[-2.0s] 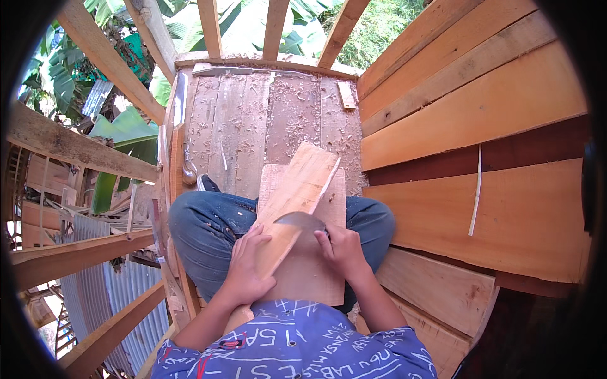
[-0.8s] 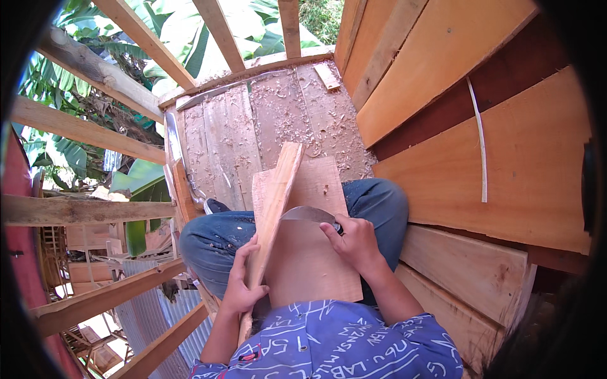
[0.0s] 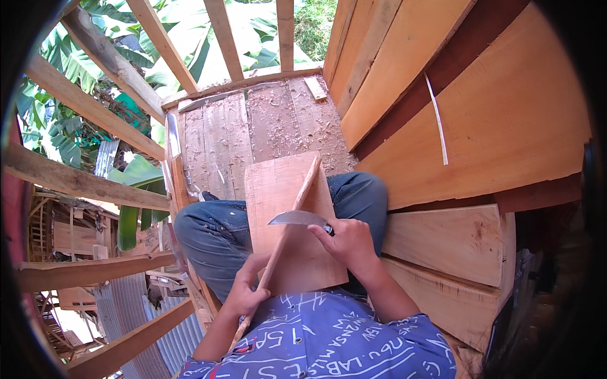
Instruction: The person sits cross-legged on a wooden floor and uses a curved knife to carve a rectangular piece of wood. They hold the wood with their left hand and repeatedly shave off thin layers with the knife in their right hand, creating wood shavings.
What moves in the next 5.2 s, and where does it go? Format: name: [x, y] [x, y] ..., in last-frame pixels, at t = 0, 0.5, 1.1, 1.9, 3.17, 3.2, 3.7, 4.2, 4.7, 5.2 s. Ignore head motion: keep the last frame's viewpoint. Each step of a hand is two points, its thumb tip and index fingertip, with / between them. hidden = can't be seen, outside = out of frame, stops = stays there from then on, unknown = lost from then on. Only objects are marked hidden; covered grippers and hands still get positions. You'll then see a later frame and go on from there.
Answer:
curved knife: [304, 219] [326, 206] [305, 223] [346, 163] [320, 133] [316, 134] [322, 131] [326, 145] [321, 179] [318, 151]
long narrow wood piece: [283, 241] [287, 245] [286, 241] [293, 235] [278, 234] [278, 234] [276, 249] [279, 235] [285, 228] [281, 228]
left hand: [268, 293]/[272, 256] [273, 298]/[278, 258] [274, 291]/[278, 254] [273, 294]/[278, 258] [269, 295]/[267, 263] [269, 296]/[267, 263] [270, 308]/[263, 277] [271, 296]/[267, 263] [277, 291]/[271, 258] [396, 316]/[417, 289]
right hand: [309, 229]/[329, 232] [326, 218]/[344, 226] [306, 236]/[331, 237] [335, 188]/[351, 199] [307, 141]/[312, 152] [303, 144]/[310, 154] [308, 150]/[321, 155] [321, 151]/[324, 151] [301, 189]/[315, 161] [304, 179]/[312, 151]

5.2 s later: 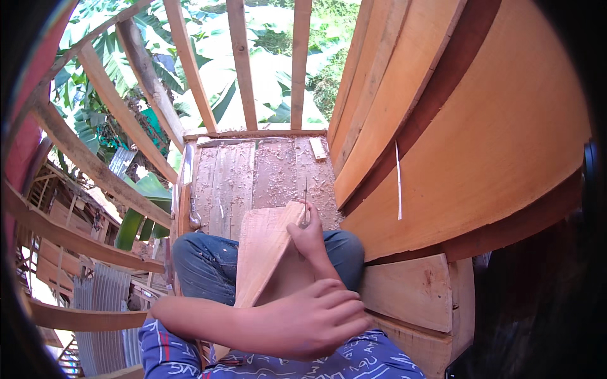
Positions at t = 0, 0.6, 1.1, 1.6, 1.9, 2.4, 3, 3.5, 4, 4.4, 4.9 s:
curved knife: [305, 204] [307, 200] [306, 206] [316, 211] [299, 213] [288, 202] [265, 255] [275, 245] [267, 248] [275, 234] [273, 236]
long narrow wood piece: [263, 262] [273, 247] [263, 266] [269, 261] [256, 268] [252, 255] [239, 260] [254, 259] stops
left hand: [341, 345]/[362, 324] [459, 373]/[474, 365] [458, 377]/[470, 370] outside/[470, 374] [342, 318]/[364, 291] [236, 292]/[249, 252] [231, 282]/[242, 253] [241, 292]/[248, 268] stops
right hand: [289, 225]/[301, 203] [293, 224]/[302, 203] [293, 226]/[301, 207] [297, 233]/[304, 213] [284, 228]/[296, 206] [273, 216]/[286, 196] [267, 262]/[287, 270] [275, 251]/[298, 259] [269, 253]/[292, 260] [274, 243]/[294, 251] [273, 244]/[297, 250]

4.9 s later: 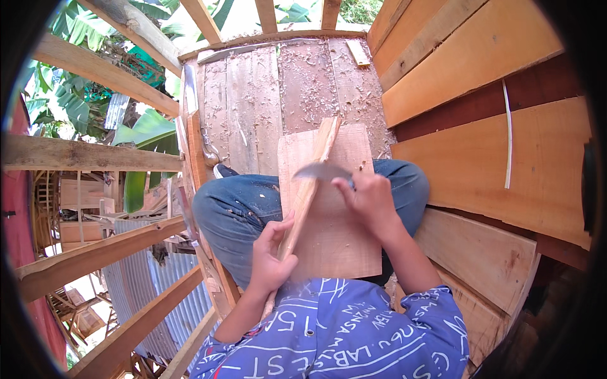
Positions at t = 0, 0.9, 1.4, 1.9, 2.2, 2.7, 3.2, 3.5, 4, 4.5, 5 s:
curved knife: [326, 172] [316, 182] [304, 195] [371, 135] [338, 163] [339, 170] [362, 148] [329, 200] [347, 180] [335, 183] [342, 178]
long narrow wood piece: [301, 207] [297, 206] [296, 207] [303, 205] [303, 205] [305, 202] [308, 206] [312, 205] [308, 203] [279, 211] [302, 209]
left hand: [291, 254]/[295, 224] [289, 254]/[292, 223] [287, 255]/[291, 223] [292, 257]/[295, 226] [292, 256]/[294, 225] [295, 255]/[295, 223] [298, 256]/[297, 225] [301, 257]/[299, 224] [295, 256]/[294, 224] [268, 242]/[274, 211] [280, 267]/[295, 216]
right hand: [329, 185]/[356, 189] [327, 181]/[352, 186] [315, 194]/[340, 195] [368, 154]/[374, 175] [347, 168]/[366, 181] [341, 186]/[366, 194] [359, 170]/[383, 184] [335, 206]/[363, 211] [349, 190]/[365, 200] [330, 201]/[338, 205] [330, 198]/[336, 208]

